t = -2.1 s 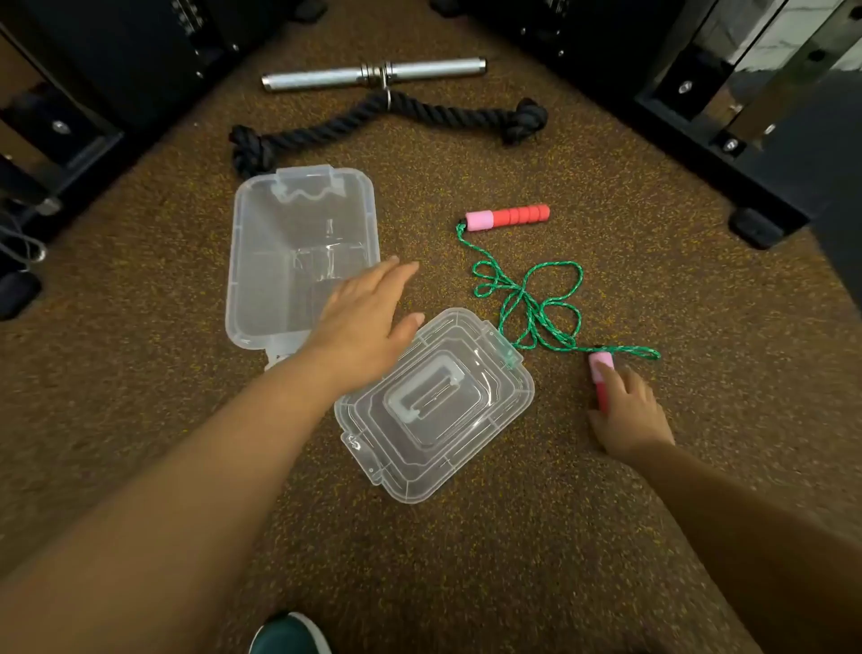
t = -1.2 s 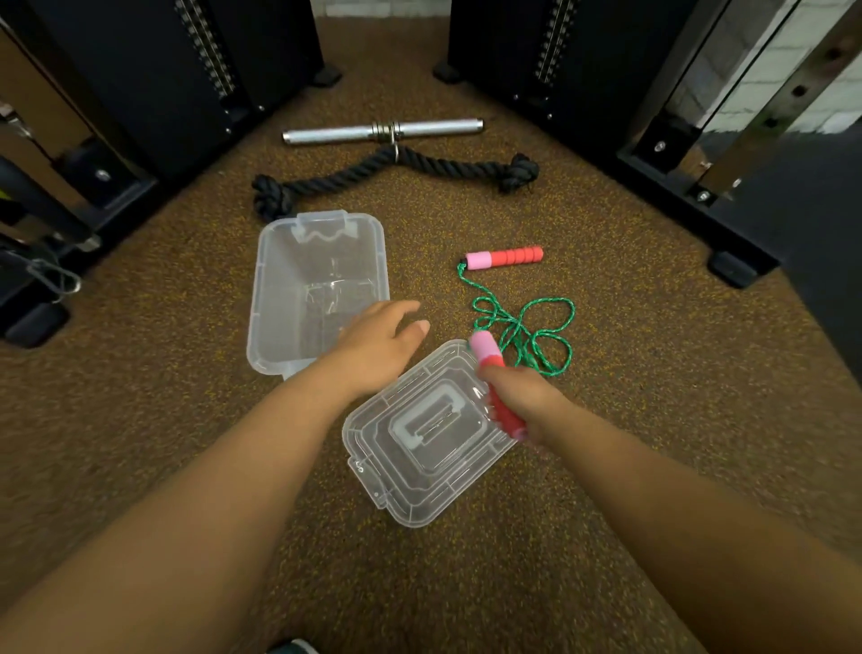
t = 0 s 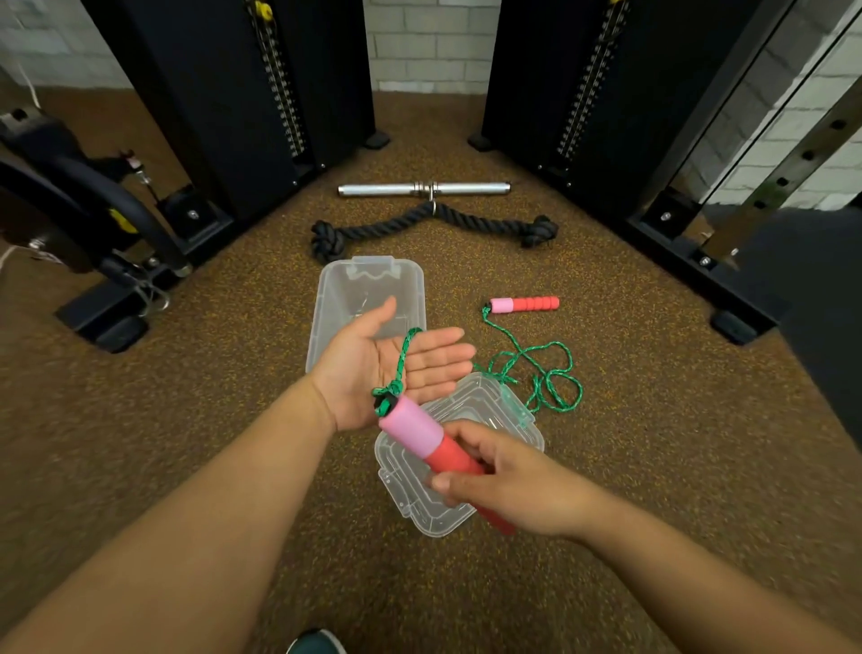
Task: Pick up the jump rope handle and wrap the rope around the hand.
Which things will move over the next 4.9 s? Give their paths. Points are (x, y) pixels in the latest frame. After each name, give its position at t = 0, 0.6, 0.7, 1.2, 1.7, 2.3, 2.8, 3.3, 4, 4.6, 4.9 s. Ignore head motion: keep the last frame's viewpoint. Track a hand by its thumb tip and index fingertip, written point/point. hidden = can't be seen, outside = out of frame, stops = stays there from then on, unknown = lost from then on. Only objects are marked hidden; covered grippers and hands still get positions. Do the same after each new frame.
green jump rope with pink and red handles: (428, 434) (418, 402) (419, 401) (443, 406) (433, 389) (432, 389) (458, 406) (459, 408) (436, 370) (437, 373) (456, 392)
left hand: (400, 302)/(461, 344) (442, 310)/(485, 326) (438, 307)/(485, 326) (488, 345)/(523, 389) (445, 297)/(494, 313) (425, 303)/(480, 329) (462, 328)/(513, 432) (498, 363)/(539, 389) (393, 279)/(457, 301) (426, 290)/(474, 330) (461, 301)/(476, 422)
right hand: (428, 481)/(421, 454) (442, 502)/(440, 481) (441, 502)/(445, 483) (509, 384)/(490, 326) (476, 412)/(473, 432) (435, 438)/(453, 450) (491, 375)/(489, 379) (498, 378)/(478, 387) (453, 426)/(452, 446) (495, 358)/(494, 395) (506, 350)/(499, 375)

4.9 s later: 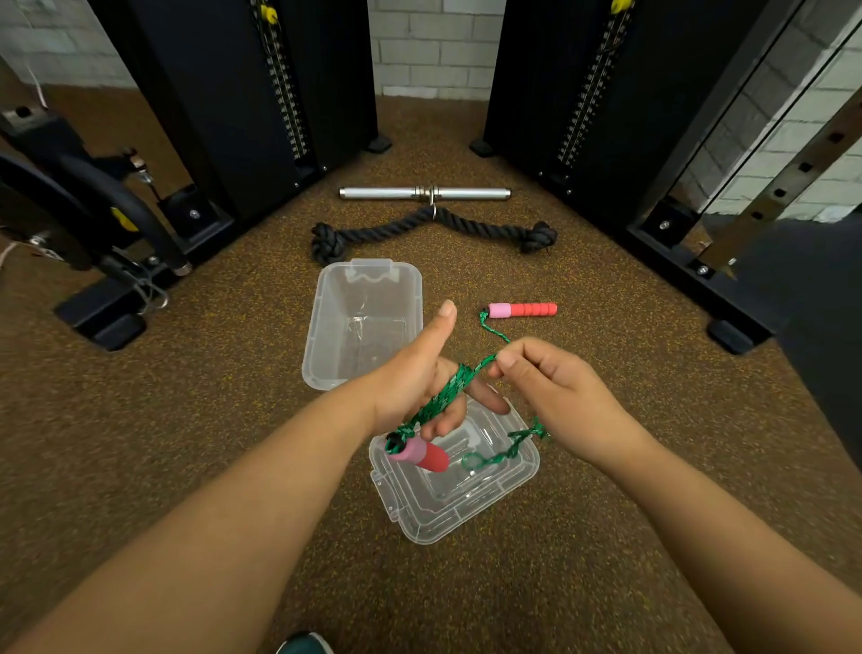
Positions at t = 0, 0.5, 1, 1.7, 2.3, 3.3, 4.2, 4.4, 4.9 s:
green jump rope with pink and red handles: (448, 395) (458, 426) (394, 352) (415, 366) (401, 367) (421, 370) (468, 425) (464, 419) (425, 351)
left hand: (455, 305)/(467, 425) (505, 387)/(539, 428) (409, 283)/(428, 302) (440, 304)/(457, 332) (431, 309)/(441, 339) (388, 276)/(461, 327) (509, 374)/(545, 442) (511, 372)/(551, 407) (442, 293)/(480, 289)
right hand: (499, 354)/(492, 379) (501, 348)/(498, 352) (522, 383)/(501, 396) (500, 392)/(492, 346) (526, 372)/(517, 397) (460, 388)/(449, 404) (507, 340)/(520, 363) (518, 336)/(516, 373) (501, 378)/(481, 394)

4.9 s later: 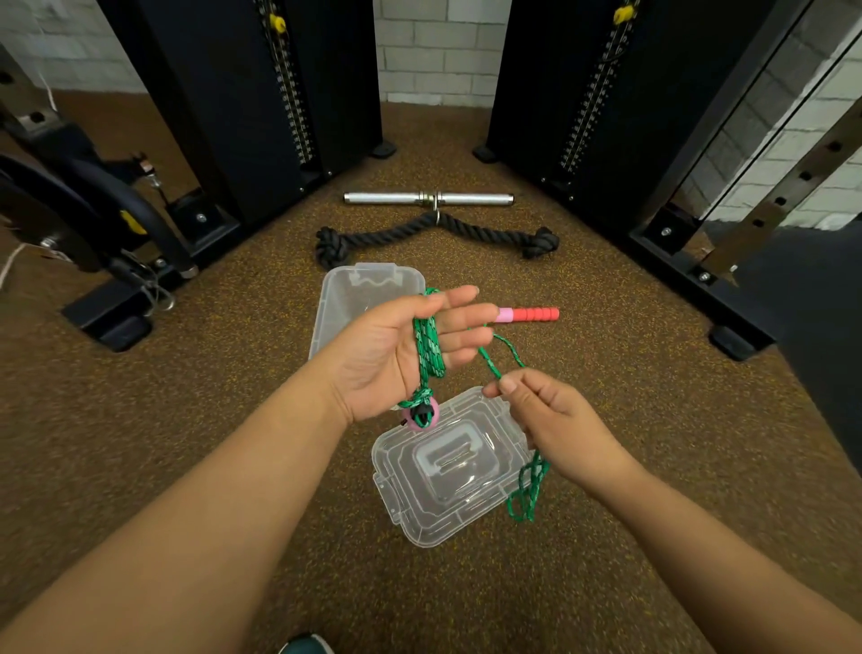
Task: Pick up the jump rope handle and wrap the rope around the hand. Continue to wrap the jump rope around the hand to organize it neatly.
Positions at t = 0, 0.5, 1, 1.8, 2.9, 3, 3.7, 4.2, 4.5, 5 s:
green jump rope with pink and red handles: (430, 355) (410, 335) (424, 361) (453, 416) (439, 398) (427, 391) (360, 324) (356, 320) (347, 317) (409, 352)
left hand: (447, 298)/(484, 294) (423, 293)/(435, 271) (410, 282)/(453, 319) (501, 380)/(529, 407) (490, 359)/(488, 387) (477, 337)/(476, 366) (352, 252)/(366, 264) (345, 244)/(360, 258) (334, 241)/(350, 253) (430, 278)/(444, 299)
right hand: (504, 382)/(485, 397) (467, 424)/(459, 446) (451, 407)/(440, 423) (520, 336)/(507, 363) (480, 387)/(461, 369) (486, 383)/(472, 400) (534, 400)/(525, 425) (546, 441)/(531, 432) (555, 416)/(553, 406) (530, 433)/(536, 381)

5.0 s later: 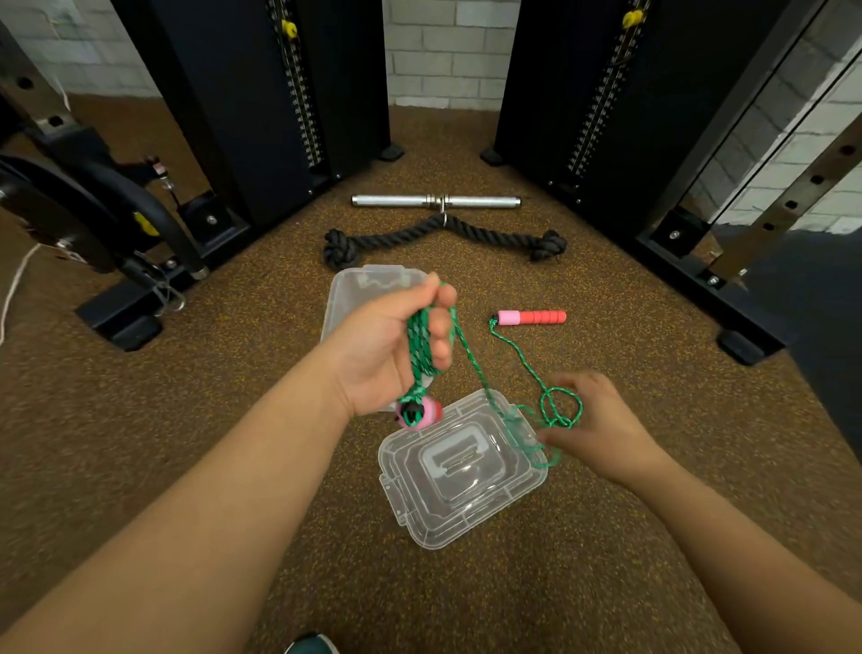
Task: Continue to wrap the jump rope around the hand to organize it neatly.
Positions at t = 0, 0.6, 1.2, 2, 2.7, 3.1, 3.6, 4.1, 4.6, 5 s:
green jump rope with pink and red handles: (420, 353) (463, 368) (456, 349) (489, 428) (413, 347) (418, 345) (459, 394) (413, 331) (436, 366) (471, 429)
left hand: (441, 280)/(455, 301) (483, 306)/(533, 320) (401, 261)/(482, 305) (530, 379)/(572, 431) (428, 276)/(455, 294) (433, 277)/(460, 295) (504, 344)/(518, 378) (394, 265)/(444, 275) (401, 272)/(477, 339) (514, 372)/(539, 438)
right hand: (539, 436)/(544, 383) (509, 384)/(497, 403) (466, 393)/(465, 423) (520, 336)/(521, 366) (508, 390)/(500, 389) (517, 384)/(538, 392) (480, 393)/(461, 362) (468, 425)/(462, 445) (500, 352)/(488, 378) (525, 331)/(517, 358)

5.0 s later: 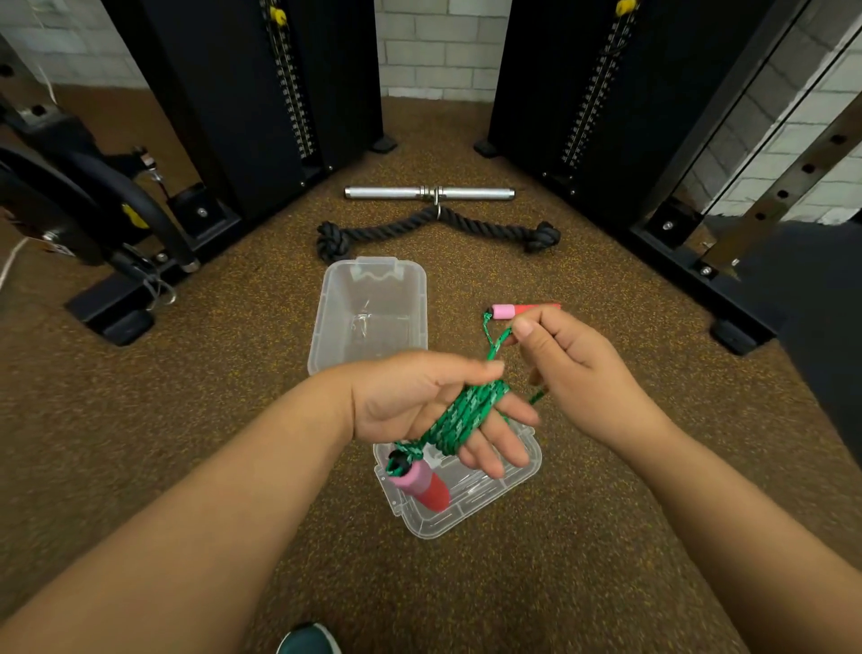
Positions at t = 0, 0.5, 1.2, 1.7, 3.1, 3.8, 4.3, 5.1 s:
green jump rope with pink and red handles: (462, 417) (416, 338) (449, 387) (406, 332) (385, 321) (427, 398) (381, 336) (433, 380)
left hand: (504, 359)/(529, 424) (422, 269)/(467, 290) (486, 332)/(520, 377) (386, 274)/(435, 273) (374, 254)/(409, 255) (491, 364)/(496, 403) (405, 265)/(403, 295) (486, 330)/(476, 357)
right hand: (515, 318)/(507, 345) (497, 383)/(491, 414) (479, 379)/(462, 324) (458, 410)/(453, 431) (452, 424)/(453, 451) (502, 326)/(498, 372) (526, 343)/(487, 348) (481, 354)/(458, 357)

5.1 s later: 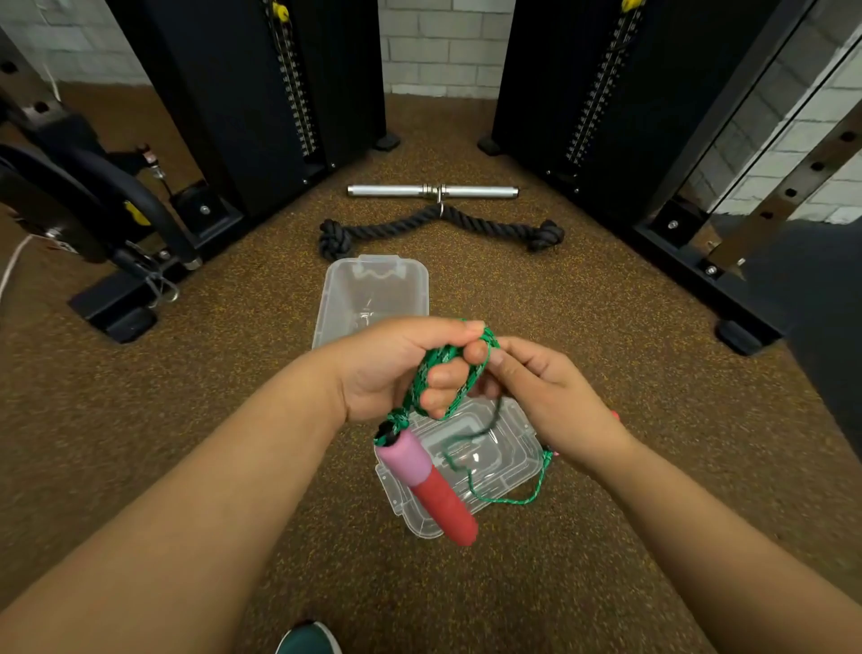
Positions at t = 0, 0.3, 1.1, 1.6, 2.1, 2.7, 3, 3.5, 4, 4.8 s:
green jump rope with pink and red handles: (434, 380) (430, 340) (455, 408) (460, 381) (421, 337) (433, 362) (443, 398) (448, 361) (413, 326) (440, 385)
left hand: (488, 329)/(477, 357) (445, 271)/(488, 295) (459, 294)/(490, 447) (501, 329)/(542, 359) (402, 253)/(441, 294) (417, 261)/(475, 345) (496, 331)/(498, 402) (470, 281)/(464, 342) (404, 258)/(448, 272) (472, 291)/(474, 417)
right hand: (483, 354)/(459, 357) (476, 387)/(463, 418) (494, 339)/(493, 375) (486, 362)/(472, 387) (446, 410)/(443, 441) (494, 353)/(484, 378) (490, 349)/(487, 361) (512, 335)/(494, 353) (454, 404)/(439, 434) (488, 362)/(491, 364)

